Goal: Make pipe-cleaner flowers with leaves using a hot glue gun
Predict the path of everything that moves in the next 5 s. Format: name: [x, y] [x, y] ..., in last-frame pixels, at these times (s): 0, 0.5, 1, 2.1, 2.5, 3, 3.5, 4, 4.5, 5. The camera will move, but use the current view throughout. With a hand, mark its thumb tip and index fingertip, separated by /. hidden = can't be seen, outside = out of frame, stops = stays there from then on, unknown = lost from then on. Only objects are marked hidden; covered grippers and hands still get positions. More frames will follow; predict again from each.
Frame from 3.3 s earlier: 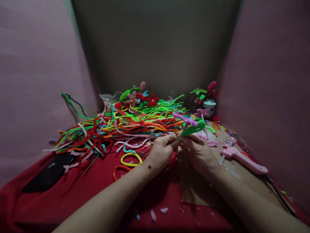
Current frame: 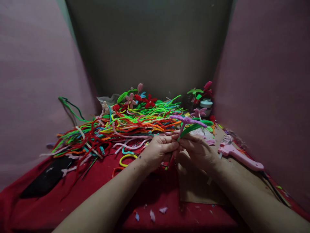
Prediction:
left hand: [181, 143]/[179, 152] [176, 141]/[180, 144] [178, 140]/[177, 143] [177, 141]/[175, 149] [178, 140]/[172, 147] [179, 142]/[176, 149] [178, 142]/[177, 147] [180, 142]/[176, 150] [176, 145]/[177, 144] [175, 140]/[176, 147]
right hand: [179, 141]/[174, 136] [178, 139]/[172, 138] [177, 140]/[172, 135] [175, 139]/[174, 140] [178, 140]/[177, 143] [177, 140]/[173, 132] [177, 138]/[172, 135] [179, 141]/[174, 136] [178, 138]/[173, 135] [176, 141]/[176, 143]

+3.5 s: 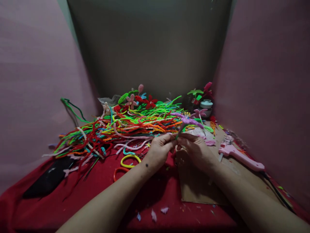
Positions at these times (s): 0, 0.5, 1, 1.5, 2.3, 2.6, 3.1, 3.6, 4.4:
left hand: [179, 142]/[178, 147] [181, 143]/[177, 150] [177, 145]/[178, 145] [176, 140]/[177, 147] [175, 143]/[177, 138] [175, 142]/[178, 141] [176, 140]/[177, 142] [180, 142]/[174, 143] [182, 145]/[179, 146]
right hand: [178, 139]/[173, 136] [180, 142]/[175, 137] [179, 139]/[174, 135] [177, 141]/[177, 144] unknown

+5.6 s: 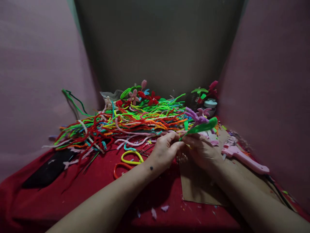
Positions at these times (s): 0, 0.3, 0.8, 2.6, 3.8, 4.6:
purple pipe-cleaner flower with green leaf: [195, 124] [193, 122] [192, 122] [184, 119] stops
left hand: [184, 143]/[185, 145] [184, 140]/[183, 145] [184, 141]/[180, 146] [172, 137]/[176, 142] [179, 134]/[176, 140] [177, 134]/[175, 141]
right hand: [183, 138]/[182, 134] [182, 139]/[183, 137] [182, 140]/[181, 134] [174, 134]/[174, 135] [178, 133]/[172, 131] [178, 132]/[171, 131]

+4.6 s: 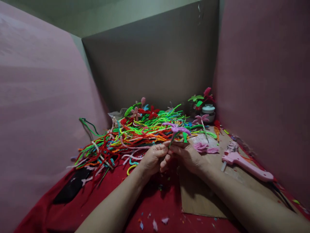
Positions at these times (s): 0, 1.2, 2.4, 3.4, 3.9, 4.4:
purple pipe-cleaner flower with green leaf: [176, 133] [177, 132] [173, 131] [175, 132] [186, 122] [240, 102]
left hand: [171, 147]/[171, 154] [171, 147]/[170, 150] [173, 148]/[173, 151] [174, 150]/[174, 153] [175, 148]/[177, 145] [195, 136]/[193, 136]

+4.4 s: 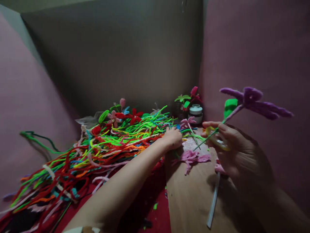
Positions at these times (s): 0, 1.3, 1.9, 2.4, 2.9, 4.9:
purple pipe-cleaner flower with green leaf: [241, 107] [255, 108] [235, 112] [168, 134] [150, 143] [157, 150]
roll of clear tape: [217, 138] [229, 140] [217, 143] hidden hidden hidden
green pipe-cleaner leaf: hidden hidden [175, 153] [159, 157] hidden hidden
left hand: [184, 142]/[182, 142] [189, 153]/[185, 151] [177, 137]/[181, 139] [161, 161]/[165, 162] [146, 166]/[148, 172] [148, 176]/[148, 178]
right hand: [218, 126]/[208, 125] [233, 125]/[225, 124] [214, 128]/[209, 126] [161, 155]/[157, 156] [145, 167]/[140, 164] unknown

